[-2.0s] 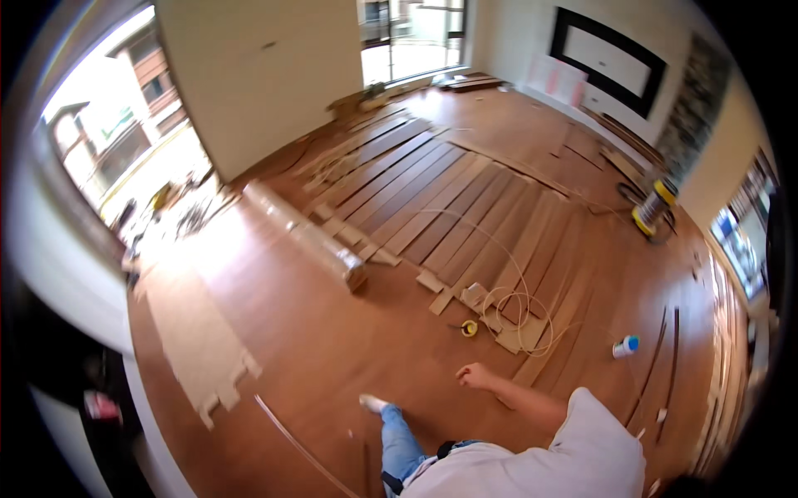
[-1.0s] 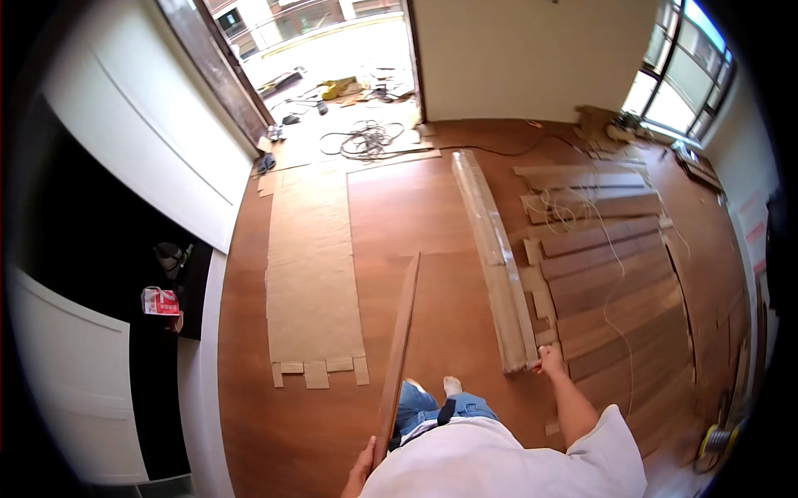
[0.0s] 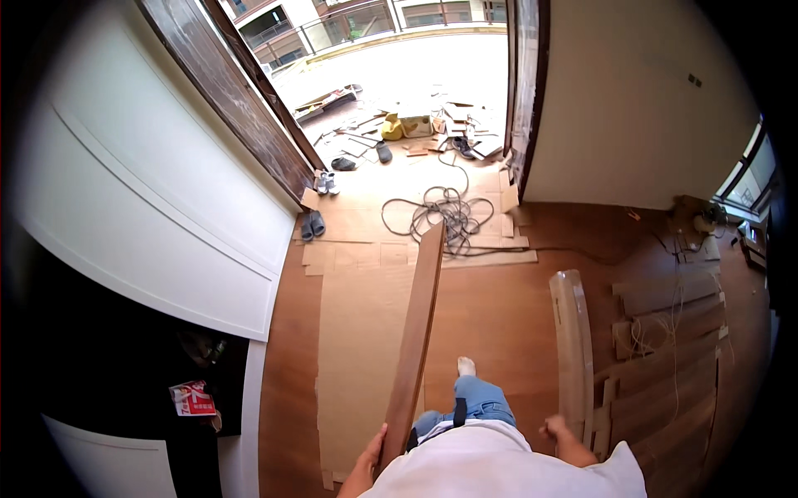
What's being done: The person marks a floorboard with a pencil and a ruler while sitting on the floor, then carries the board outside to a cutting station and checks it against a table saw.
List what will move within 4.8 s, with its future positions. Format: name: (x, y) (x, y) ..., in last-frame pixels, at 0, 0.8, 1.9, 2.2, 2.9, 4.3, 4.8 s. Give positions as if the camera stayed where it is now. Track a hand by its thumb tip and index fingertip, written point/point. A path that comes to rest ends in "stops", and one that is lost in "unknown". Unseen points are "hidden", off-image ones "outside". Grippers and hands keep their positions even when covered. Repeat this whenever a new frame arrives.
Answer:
long brown wooden floorboard: (407, 380) (319, 175) (317, 48) (338, 65) (392, 79) (413, 104) (414, 102)
left hand: (385, 425)/(398, 433) (298, 223)/(296, 243) (314, 49)/(316, 54) (328, 51)/(332, 54) (346, 83)/(349, 86) (395, 106)/(394, 107) (396, 104)/(396, 106)
right hand: (544, 420)/(541, 427) (484, 310)/(481, 314) (398, 115)/(399, 122) (405, 91)/(400, 98) (448, 76)/(449, 80) (447, 108)/(447, 105) (443, 100)/(444, 100)

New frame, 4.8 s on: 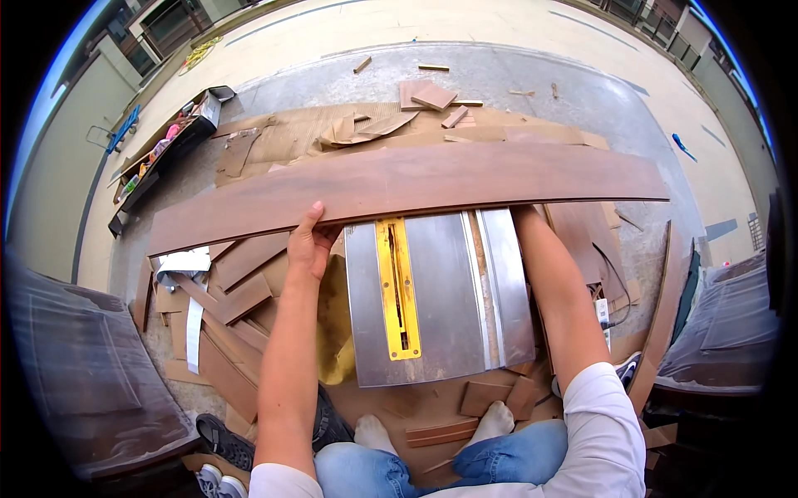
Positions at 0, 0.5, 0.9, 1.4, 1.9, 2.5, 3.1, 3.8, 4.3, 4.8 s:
long brown wooden floorboard: (401, 179) (398, 180) (397, 190) (393, 201) (394, 207) (399, 214) (400, 225) (403, 244) (402, 253) (401, 259)
left hand: (320, 204)/(322, 200) (323, 201)/(324, 197) (320, 213)/(322, 208) (320, 228)/(322, 222) (320, 233)/(321, 224) (320, 241)/(322, 232) (320, 255)/(321, 244) (321, 276)/(323, 264) (320, 286)/(324, 274) (320, 292)/(325, 280)
right hand: (505, 153)/(500, 145) (579, 201)/(561, 184) (566, 187)/(562, 181) (569, 198)/(565, 187) (571, 201)/(566, 190) (573, 210)/(568, 199) (577, 224)/(569, 214) (581, 240)/(574, 227) (583, 248)/(577, 238) (585, 252)/(578, 244)

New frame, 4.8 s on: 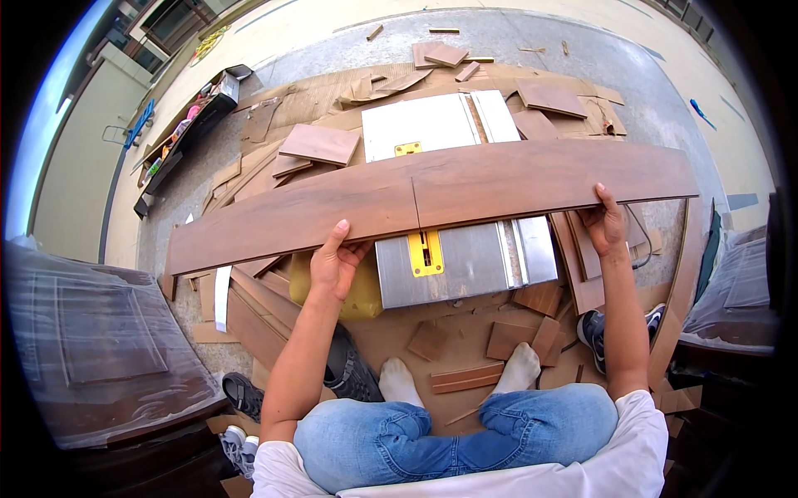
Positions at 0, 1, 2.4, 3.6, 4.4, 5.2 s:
long brown wooden floorboard: (421, 189) (415, 168) (377, 149) (377, 144) (378, 149) (379, 161)
left hand: (345, 223)/(349, 215) (327, 193)/(328, 191) (281, 182)/(279, 182) (279, 176)/(277, 176) (282, 181)/(280, 181) (280, 191)/(280, 190)
right hand: (600, 186)/(593, 179) (601, 157)/(598, 155) (540, 134)/(534, 129) (540, 135)/(536, 130) (543, 133)/(535, 131) (548, 151)/(540, 146)

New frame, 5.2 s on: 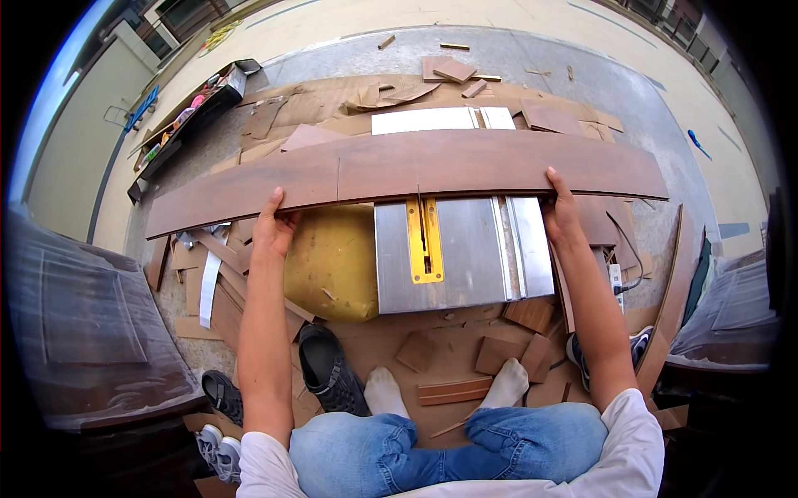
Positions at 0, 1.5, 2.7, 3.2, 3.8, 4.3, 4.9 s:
long brown wooden floorboard: (384, 167) (384, 199) (382, 183) (394, 179) (345, 244) (333, 271) (338, 245)
left hand: (280, 188)/(280, 187) (276, 224)/(277, 222) (267, 215)/(268, 216) (296, 260)/(302, 256) (311, 293)/(320, 281) outside (215, 455)/(225, 447)
right hand: (550, 171)/(542, 165) (560, 198)/(553, 191) (560, 152)/(560, 157) (541, 90)/(542, 101) (384, 281)/(380, 300) (314, 314)/(313, 307) (361, 346)/(370, 345)

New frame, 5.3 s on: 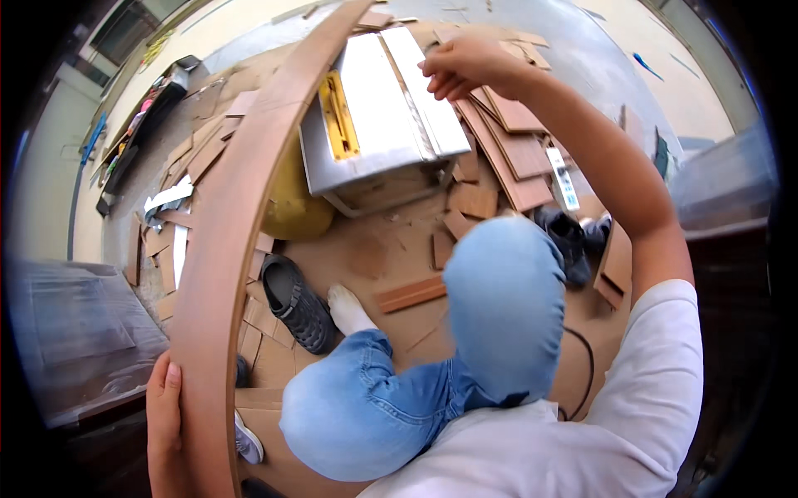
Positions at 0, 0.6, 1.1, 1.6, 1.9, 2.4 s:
long brown wooden floorboard: (262, 137) (300, 131) (307, 132) (324, 137) (324, 135) (329, 140)
left hand: (171, 362)/(183, 350) (237, 407)/(226, 385) (266, 398)/(254, 374) (313, 388)/(293, 373) (330, 383)/(306, 367) (333, 386)/(310, 369)
right hand: (420, 68)/(430, 83) (367, 261)/(405, 275) (310, 214)/(329, 250) (342, 204)/(361, 240) (346, 201)/(361, 235) (352, 206)/(366, 238)

